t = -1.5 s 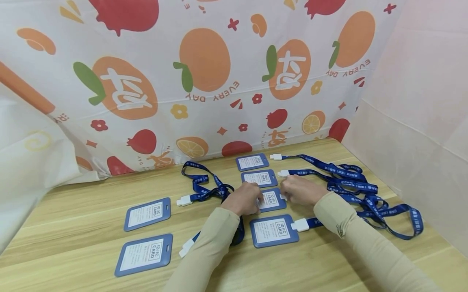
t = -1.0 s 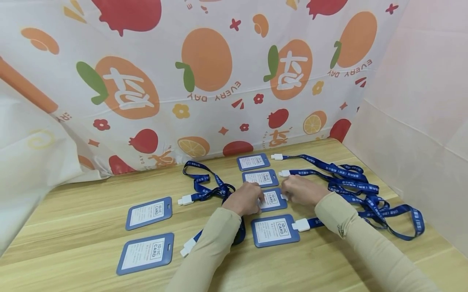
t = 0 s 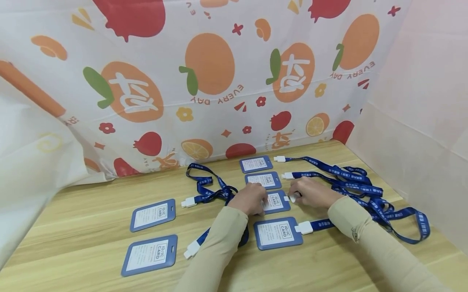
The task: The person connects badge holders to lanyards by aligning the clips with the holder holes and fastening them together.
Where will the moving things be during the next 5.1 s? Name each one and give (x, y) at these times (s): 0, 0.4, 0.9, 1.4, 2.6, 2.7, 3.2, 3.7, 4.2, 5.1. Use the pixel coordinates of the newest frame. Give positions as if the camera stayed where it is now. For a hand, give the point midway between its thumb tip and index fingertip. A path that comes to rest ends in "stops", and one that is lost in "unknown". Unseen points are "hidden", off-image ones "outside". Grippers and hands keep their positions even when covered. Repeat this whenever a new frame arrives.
left hand: (253, 211) (252, 211) (254, 210) (254, 195) (248, 187) stops
right hand: (279, 200) (278, 199) (277, 198) (276, 190) (272, 176) stops

